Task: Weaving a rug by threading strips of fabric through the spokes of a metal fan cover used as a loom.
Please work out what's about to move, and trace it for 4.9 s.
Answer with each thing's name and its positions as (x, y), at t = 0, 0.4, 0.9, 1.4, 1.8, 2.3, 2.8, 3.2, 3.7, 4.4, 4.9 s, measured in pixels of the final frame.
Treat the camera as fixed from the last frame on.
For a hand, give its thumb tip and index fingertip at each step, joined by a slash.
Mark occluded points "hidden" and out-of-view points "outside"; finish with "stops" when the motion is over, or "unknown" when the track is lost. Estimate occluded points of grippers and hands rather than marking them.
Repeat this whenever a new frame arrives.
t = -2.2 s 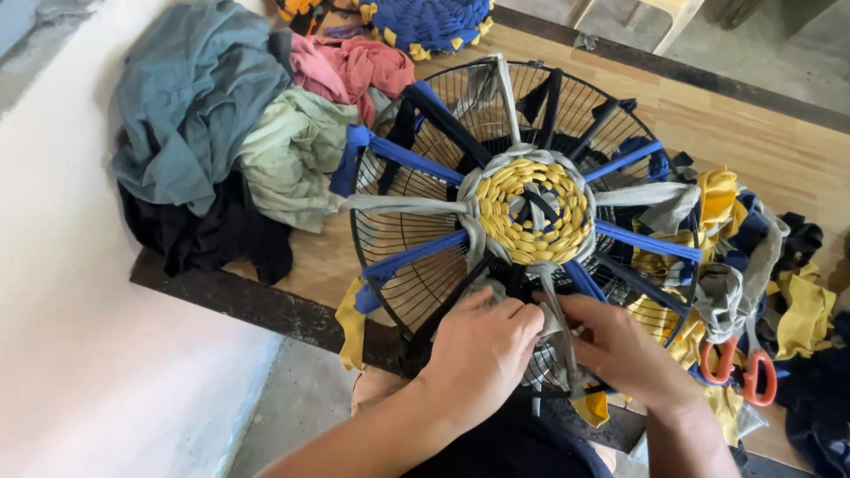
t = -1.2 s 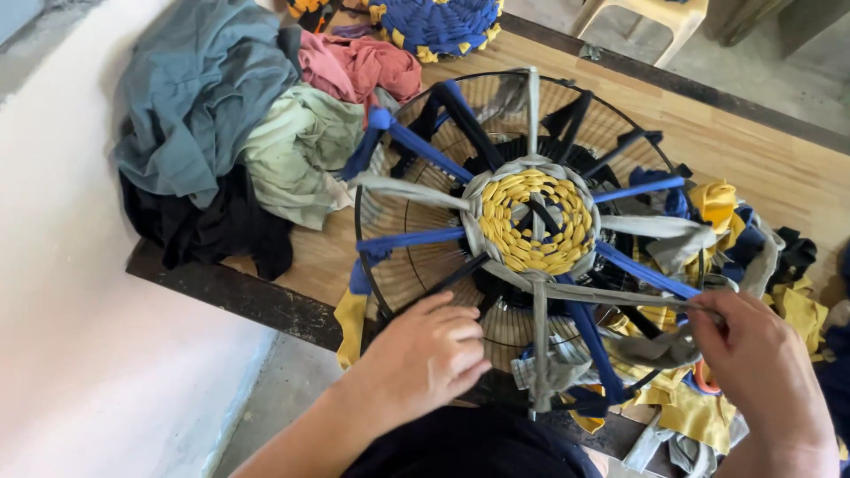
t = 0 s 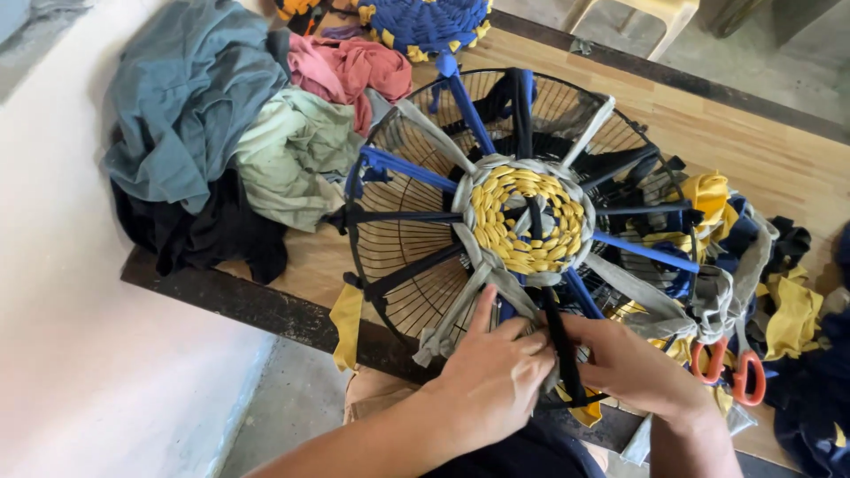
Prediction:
grey fabric strip: (525, 308) (594, 352) (602, 290) (573, 300) (574, 295) (576, 339) (558, 321) (654, 283) (625, 304) (538, 321) (624, 303)
left hand: (535, 380)/(544, 354) (512, 370)/(507, 359) (454, 329)/(453, 330) (477, 271)/(486, 262) (480, 272)/(489, 247) (564, 339)/(562, 329) (542, 360)/(560, 337) (509, 380)/(492, 368) (460, 316)/(467, 293) (551, 385)/(556, 366) (521, 407)/(510, 402)
right hand: (572, 368)/(537, 331) (619, 363)/(611, 336) (631, 293)/(616, 269) (600, 318)/(579, 286) (604, 311)/(582, 275) (619, 324)/(607, 310) (579, 340)/(557, 311) (694, 291)/(676, 269) (653, 321)/(662, 314) (574, 372)/(547, 302) (641, 309)/(629, 295)

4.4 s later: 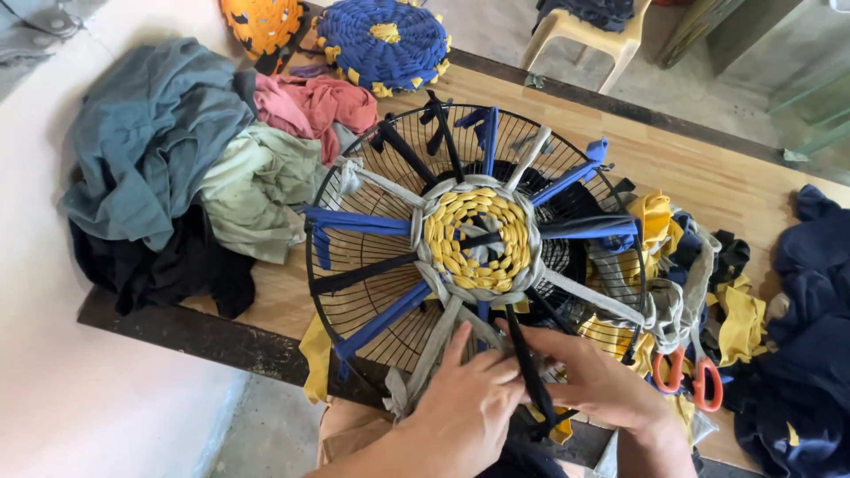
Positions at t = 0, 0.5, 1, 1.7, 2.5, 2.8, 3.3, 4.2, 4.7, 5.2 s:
grey fabric strip: (494, 340) (574, 317) (562, 318) (531, 334) (502, 325) (535, 344) (617, 290) (553, 331) (546, 338) (546, 307)
left hand: (508, 403)/(513, 383) (479, 427)/(469, 423) (422, 370)/(400, 366) (526, 399)/(524, 338) (513, 405)/(521, 355) (513, 405)/(519, 362) (515, 413)/(505, 394) (365, 354)/(364, 346) (427, 284)/(436, 274) (402, 312)/(438, 281)
right hand: (531, 388)/(502, 321) (589, 322)/(578, 309) (586, 331)/(576, 316) (562, 330)/(553, 315) (543, 344)/(531, 328) (562, 355)/(547, 336) (683, 278)/(644, 265) (585, 358)/(584, 342) (572, 366)/(569, 354) (600, 337)/(585, 315)

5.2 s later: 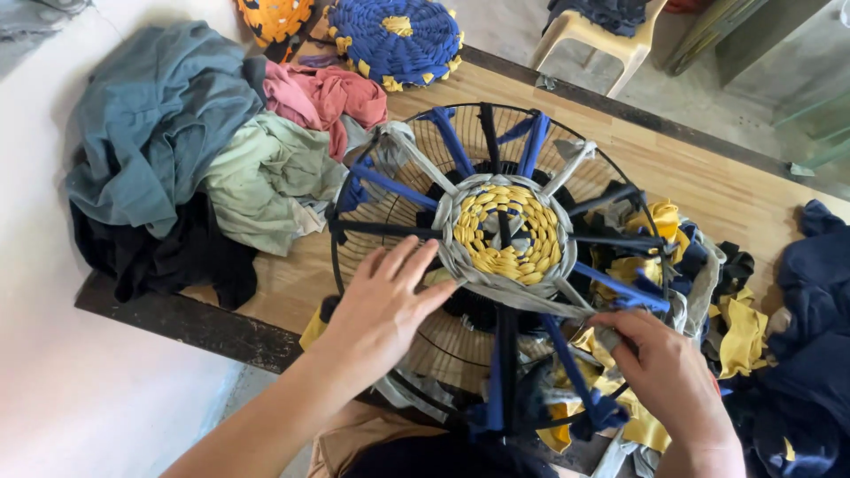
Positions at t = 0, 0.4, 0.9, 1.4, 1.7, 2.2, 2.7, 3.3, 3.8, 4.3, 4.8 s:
wire fan cover loom with woven rug: (505, 238) (500, 228) (499, 238) (494, 238) (494, 234) (487, 237) (495, 242) (490, 245) stops
grey fabric strip: (558, 309) (527, 349) (521, 360) (571, 318) (599, 305) (555, 348) (494, 335) (561, 311) (544, 340) (498, 328) (488, 325)
left hand: (416, 311)/(453, 281) (534, 391)/(531, 373) (501, 387)/(518, 347) (464, 367)/(477, 347) (425, 333)/(436, 317) (530, 417)/(556, 375) (505, 401)/(501, 387) (447, 416)/(447, 424) (478, 376)/(493, 344) (515, 394)/(519, 358) (500, 391)/(512, 357)
right hand: (611, 341)/(597, 319) (553, 357)/(560, 337) (525, 374)/(501, 327) (608, 324)/(585, 298) (638, 305)/(621, 289) (573, 362)/(569, 343) (525, 383)/(504, 334) (592, 312)/(581, 294) (564, 359)/(563, 352) (542, 360)/(519, 334) (530, 352)/(522, 331)

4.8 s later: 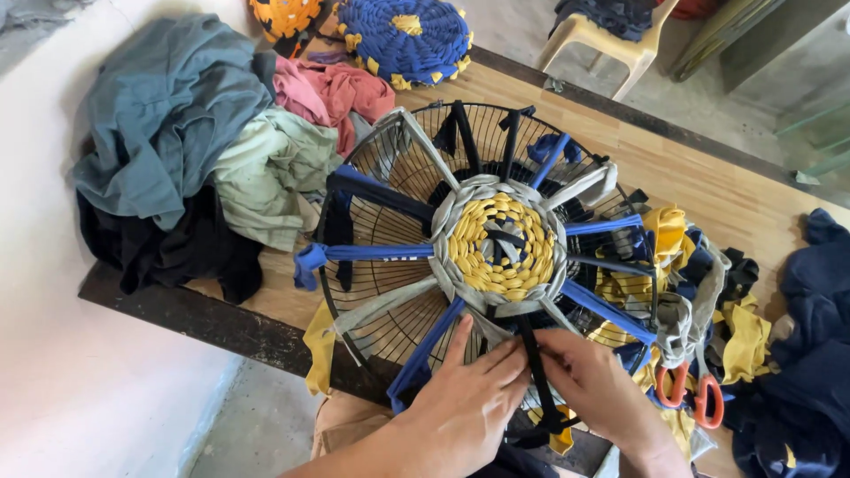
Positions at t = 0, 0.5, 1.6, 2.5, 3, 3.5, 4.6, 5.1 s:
grey fabric strip: (498, 332) (506, 340) (524, 338) (559, 336) (545, 343) (557, 335) (556, 315) (551, 329)
left hand: (509, 401)/(522, 367) (499, 419)/(523, 394) (526, 414)/(556, 380) (502, 403)/(504, 382) (415, 343)/(417, 320) (530, 348)/(537, 341) (493, 428)/(464, 418) (538, 328)/(544, 307)
right hand: (540, 361)/(532, 340) (555, 370)/(551, 359) (575, 374)/(570, 371) (576, 334)/(570, 322) (564, 345)/(565, 339) (570, 345)/(568, 332) (565, 312)/(568, 311) (562, 325)/(564, 317)

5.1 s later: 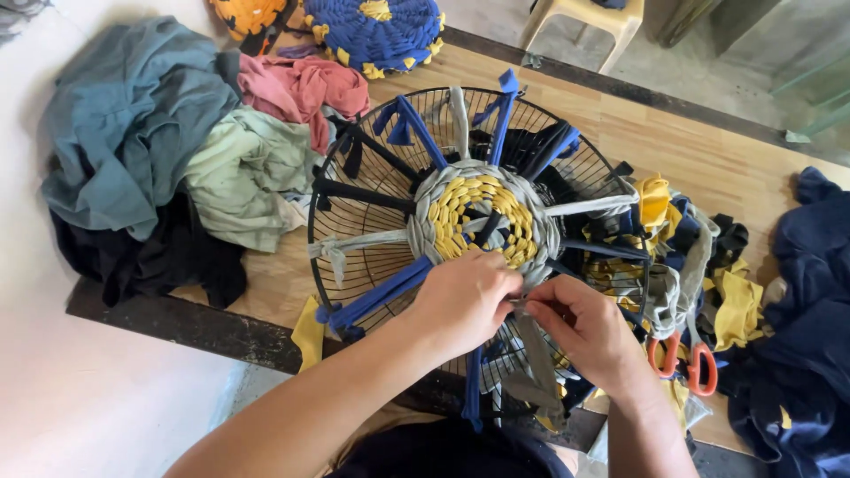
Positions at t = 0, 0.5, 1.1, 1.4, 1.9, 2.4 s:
grey fabric strip: (522, 309) (511, 296) (514, 299) (512, 297) (515, 291) (537, 281)
left hand: (508, 309)/(513, 288) (497, 290)/(496, 287) (500, 302)/(494, 294) (503, 296)/(495, 285) (513, 315)/(504, 293) (530, 287)/(524, 282)
right hand: (533, 304)/(534, 296) (522, 299)/(523, 289) (534, 302)/(535, 294) (513, 317)/(519, 320) (529, 292)/(524, 284) (556, 285)/(554, 274)

